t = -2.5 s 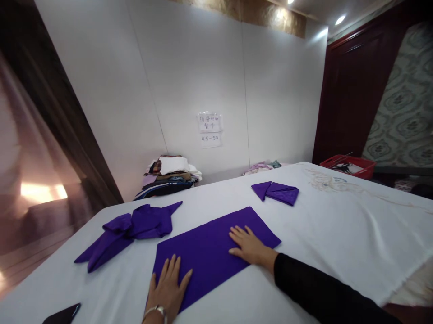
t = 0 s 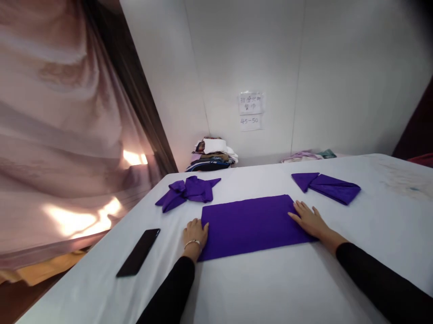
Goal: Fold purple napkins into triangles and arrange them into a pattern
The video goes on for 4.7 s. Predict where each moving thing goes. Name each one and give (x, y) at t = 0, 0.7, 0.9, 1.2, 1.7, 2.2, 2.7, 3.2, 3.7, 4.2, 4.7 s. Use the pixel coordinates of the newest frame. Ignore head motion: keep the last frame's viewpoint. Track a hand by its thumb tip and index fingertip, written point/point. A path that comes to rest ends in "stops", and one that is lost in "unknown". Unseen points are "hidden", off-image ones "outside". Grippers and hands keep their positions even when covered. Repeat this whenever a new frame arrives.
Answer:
purple cloth napkin: (254, 225) (257, 222) (261, 219) (275, 222) (285, 216) (282, 218) (281, 218) (281, 218) (278, 218) (277, 217) (249, 233)
left hand: (207, 223)/(202, 222) (212, 214)/(209, 212) (231, 200)/(224, 192) (282, 193)/(268, 183) (262, 217)/(257, 207) (272, 234)/(264, 220) (267, 220)/(264, 210) (262, 209)/(256, 202) (272, 249)/(272, 237) (251, 235)/(258, 234) (207, 235)/(210, 226)
right hand: (288, 214)/(291, 204) (268, 216)/(263, 209) (277, 208)/(268, 207) (289, 202)/(277, 204) (303, 202)/(291, 205) (302, 212)/(301, 200) (278, 228)/(275, 215) (276, 231)/(274, 217) (295, 212)/(291, 208) (317, 219)/(313, 215) (288, 231)/(283, 228)

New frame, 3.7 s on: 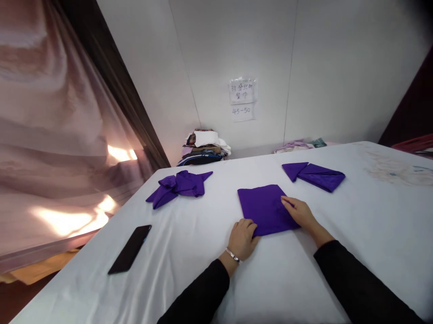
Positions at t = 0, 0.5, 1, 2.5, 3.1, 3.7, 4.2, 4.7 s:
purple cloth napkin: (267, 209) (265, 208) (239, 225) (238, 224) (238, 224) (238, 224) (239, 219) (233, 218)
left hand: (260, 238)/(260, 227) (241, 226)/(248, 226) (198, 229)/(201, 220) (222, 224)/(217, 213) (221, 224)/(217, 212) (227, 264)/(233, 247) (232, 253)/(243, 242) (216, 246)/(224, 239)
right hand: (283, 203)/(279, 199) (303, 209)/(299, 205) (276, 222)/(271, 218) (224, 211)/(224, 200) (236, 206)/(236, 197) (279, 207)/(275, 203) (278, 217)/(269, 208) (267, 233)/(255, 226)

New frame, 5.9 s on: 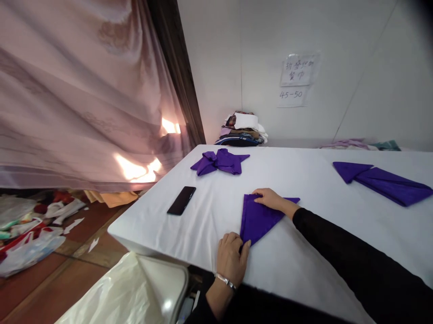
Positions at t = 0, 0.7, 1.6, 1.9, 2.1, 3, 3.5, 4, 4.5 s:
purple cloth napkin: (260, 215) (262, 213) (262, 213) (262, 213) (262, 213) (278, 208) stops
left hand: (247, 242)/(245, 251) (244, 241)/(241, 251) (265, 222)/(255, 205) (263, 222)/(253, 206) (263, 222)/(253, 206) (274, 214)/(273, 201) (274, 217)/(273, 205) (238, 220)/(237, 213) (239, 218)/(239, 214)
right hand: (256, 201)/(250, 196) (251, 200)/(248, 191) (251, 199)/(251, 192) (262, 194)/(261, 187) (275, 189)/(272, 185) (307, 216)/(308, 218) (275, 226)/(272, 206) (279, 226)/(274, 207) unknown

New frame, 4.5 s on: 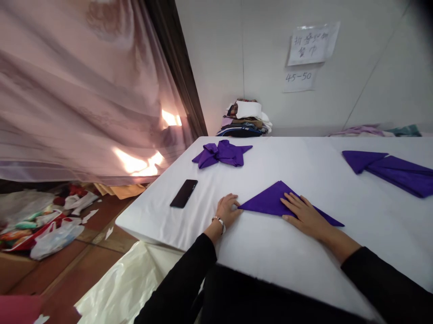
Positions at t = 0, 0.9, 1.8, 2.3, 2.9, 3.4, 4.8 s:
left hand: (241, 211)/(240, 207) (243, 211)/(242, 210) (254, 204)/(255, 199) (277, 216)/(270, 197) (286, 217)/(278, 195) (288, 220)/(279, 199) (269, 221)/(273, 222)

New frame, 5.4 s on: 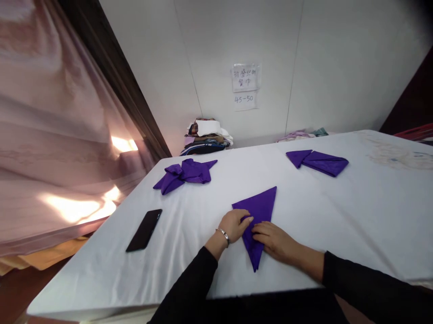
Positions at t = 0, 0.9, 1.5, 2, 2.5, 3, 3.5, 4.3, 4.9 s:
purple cloth napkin: (256, 221) (259, 205) (259, 204) (259, 205) (259, 204) stops
left hand: (252, 218)/(252, 216) (243, 206)/(243, 201) (241, 204)/(241, 199) (241, 205)/(242, 199) (239, 203)/(240, 199) stops
right hand: (264, 242)/(251, 241) (267, 198)/(267, 195) (272, 193)/(271, 182) (267, 189)/(269, 182) (268, 189)/(268, 182) (270, 189)/(270, 180) (271, 189)/(269, 178) (271, 187)/(267, 179) (271, 187)/(267, 185)

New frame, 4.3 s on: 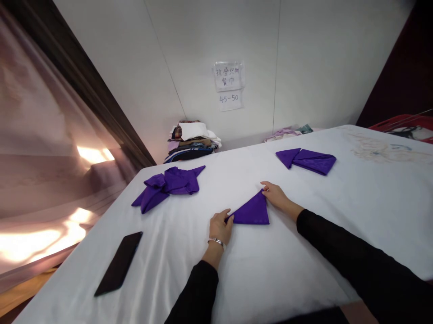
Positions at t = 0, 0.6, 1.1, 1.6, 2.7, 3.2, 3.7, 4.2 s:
purple cloth napkin: (254, 212) (254, 211) (252, 212) (251, 216) (248, 220) stops
left hand: (231, 217)/(231, 210) (229, 217)/(229, 210) (225, 218)/(227, 211) (248, 214)/(244, 204) (255, 219)/(246, 204) (224, 221)/(213, 211) (250, 214)/(240, 203) (226, 212)/(217, 204)
right hand: (265, 193)/(260, 184) (265, 192)/(260, 191) (266, 193)/(264, 194) (267, 198)/(266, 200) (249, 213)/(246, 200) unknown

